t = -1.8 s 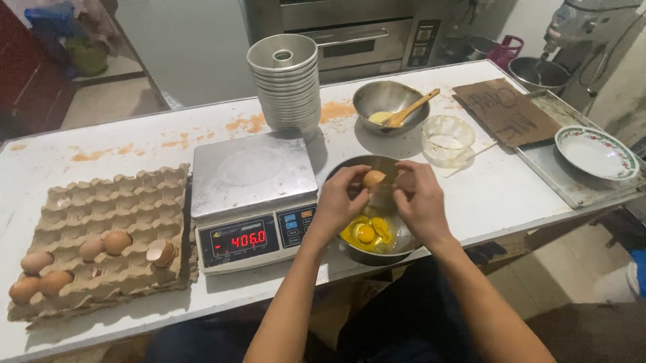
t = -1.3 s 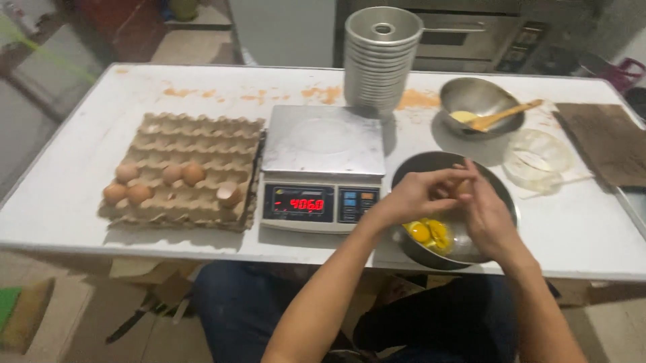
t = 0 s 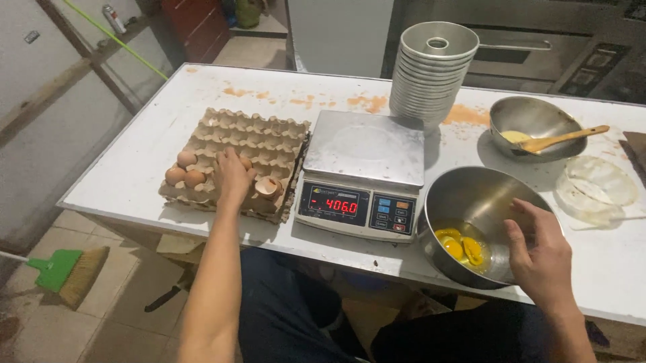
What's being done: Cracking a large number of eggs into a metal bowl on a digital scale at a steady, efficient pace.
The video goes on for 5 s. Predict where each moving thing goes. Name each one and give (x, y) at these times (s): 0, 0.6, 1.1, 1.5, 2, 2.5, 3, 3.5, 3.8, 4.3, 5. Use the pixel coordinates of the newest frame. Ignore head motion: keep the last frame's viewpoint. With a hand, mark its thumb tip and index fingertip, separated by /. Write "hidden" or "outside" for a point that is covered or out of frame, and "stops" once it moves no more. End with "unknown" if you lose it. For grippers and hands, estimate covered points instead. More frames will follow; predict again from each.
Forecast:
brown egg: (243, 163) (357, 182) (556, 265) (578, 255) (587, 248) (515, 224) (512, 224) (514, 224) (513, 228) (507, 222) (523, 224)
left hand: (254, 169)/(237, 156) (357, 200)/(343, 158) (523, 276)/(520, 217) (504, 245)/(506, 212) (504, 243)/(507, 212) (492, 237)/(515, 209) (499, 238)/(513, 212) (491, 240)/(511, 210) (489, 249)/(516, 219) (487, 243)/(510, 214) (489, 239)/(531, 219)
right hand: (510, 224)/(515, 203) (473, 249)/(497, 207) (534, 276)/(560, 244) (565, 261)/(595, 236) (560, 255)/(587, 226) (500, 236)/(522, 211) (495, 239)/(516, 212) (534, 242)/(523, 207) (541, 232)/(524, 207) (510, 225)/(525, 202) (503, 225)/(543, 202)

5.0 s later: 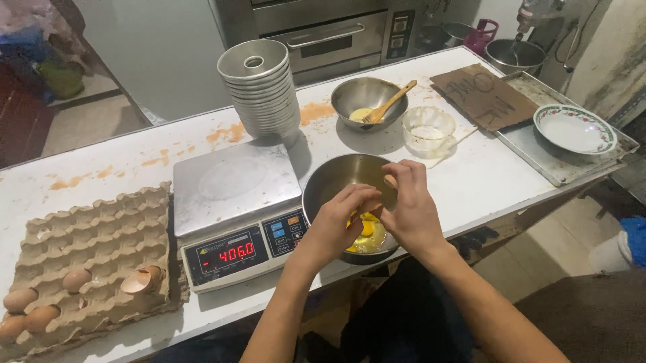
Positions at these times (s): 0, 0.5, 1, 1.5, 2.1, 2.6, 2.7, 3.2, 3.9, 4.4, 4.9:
brown egg: (378, 196) (371, 192) (343, 207) (138, 283) stops
pale brown egg: (77, 279) (77, 279) (77, 279) (77, 279) (76, 276) (115, 248) (218, 238) (409, 234) (398, 195) (383, 197) (381, 198)
left hand: (362, 220)/(381, 189) (358, 215)/(353, 182) (346, 230)/(341, 196) (157, 284)/(126, 274) (87, 277)/(66, 274) (124, 247)/(101, 246) (220, 245)/(205, 234) (413, 244)/(392, 212) (384, 215)/(386, 181) (379, 211)/(375, 182) (375, 212)/(376, 183)
right hand: (368, 201)/(384, 169) (374, 192)/(384, 173) (347, 216)/(339, 190) (358, 224)/(346, 198) (394, 214)/(388, 184) (393, 223)/(390, 199) (372, 249)/(369, 218) (404, 248)/(404, 214) (392, 200)/(394, 175) (375, 209)/(374, 183) (396, 199)/(377, 183)

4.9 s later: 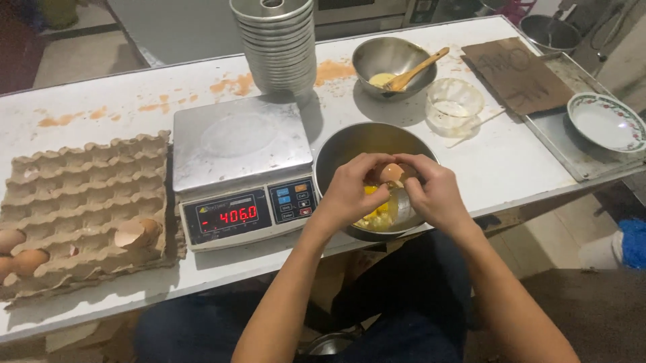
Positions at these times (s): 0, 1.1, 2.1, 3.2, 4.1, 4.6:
pale brown egg: (393, 174) (407, 176) (360, 185) (118, 229) stops
brown egg: (29, 261) (29, 261) (29, 261) (37, 254) (420, 221) (449, 178)
left hand: (387, 189)/(393, 159) (391, 194)/(405, 165) (380, 198)/(371, 156) (56, 250)/(26, 255) (409, 240)/(429, 183) (406, 224)/(414, 178)
right hand: (411, 178)/(392, 158) (398, 173)/(411, 141) (400, 178)/(386, 149) (414, 204)/(404, 174) (417, 236)/(409, 204) (438, 190)/(447, 159)

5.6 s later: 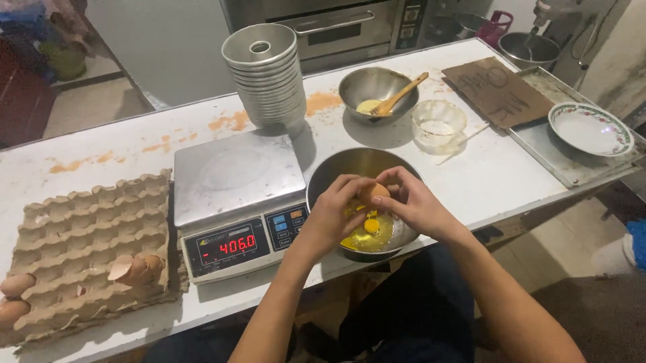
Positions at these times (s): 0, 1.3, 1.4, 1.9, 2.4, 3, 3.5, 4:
brown egg: (376, 195) (369, 199) (368, 197) (380, 199) (380, 194) (381, 205) (102, 261) (120, 268)
left hand: (368, 214)/(376, 182) (361, 215)/(369, 183) (361, 214)/(368, 182) (370, 216)/(383, 188) (368, 209)/(383, 182) (386, 224)/(384, 186) (125, 260)/(92, 249) (33, 296)/outside
right hand: (373, 203)/(375, 181) (396, 186)/(373, 174) (393, 184)/(372, 173) (384, 191)/(384, 163) (380, 196)/(388, 163) (395, 198)/(379, 163) (394, 188)/(387, 167) unknown

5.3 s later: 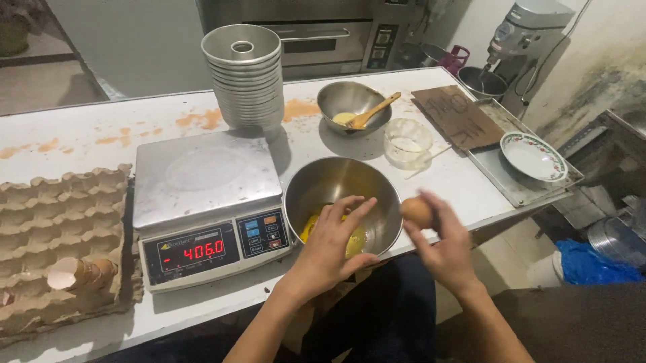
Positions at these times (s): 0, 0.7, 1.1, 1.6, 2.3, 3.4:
brown egg: (417, 212) (414, 198) (362, 202) (356, 203) (348, 202) (355, 193)
left hand: (377, 258)/(377, 200) (359, 230)/(357, 191) (355, 223)/(362, 186) (350, 221)/(353, 189) (347, 220)/(349, 187) (338, 211)/(341, 181)
right hand: (405, 227)/(418, 193) (401, 205)/(411, 177) (360, 199)/(358, 187) (360, 217)/(354, 190) (378, 194)/(359, 183) (364, 202)/(373, 177)

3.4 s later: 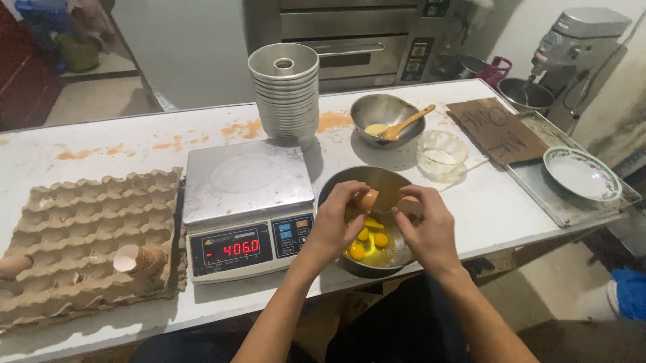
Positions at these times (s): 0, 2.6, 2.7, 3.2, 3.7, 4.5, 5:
brown egg: (384, 202) (130, 247) stops
pale brown egg: (14, 265) (185, 279) (309, 289) (463, 222) (445, 214) (395, 205) (396, 204)
left hand: (367, 218)/(371, 189) (202, 283)/(184, 268) (323, 296)/(307, 268) (418, 216)/(406, 202) (398, 211)/(395, 198) (389, 217)/(387, 191) (385, 216)/(385, 191)
right hand: (392, 211)/(402, 187) (416, 284)/(423, 253) (368, 316)/(373, 271) (445, 229)/(459, 203) (432, 224)/(439, 198) (386, 215)/(386, 191) (407, 213)/(386, 188)

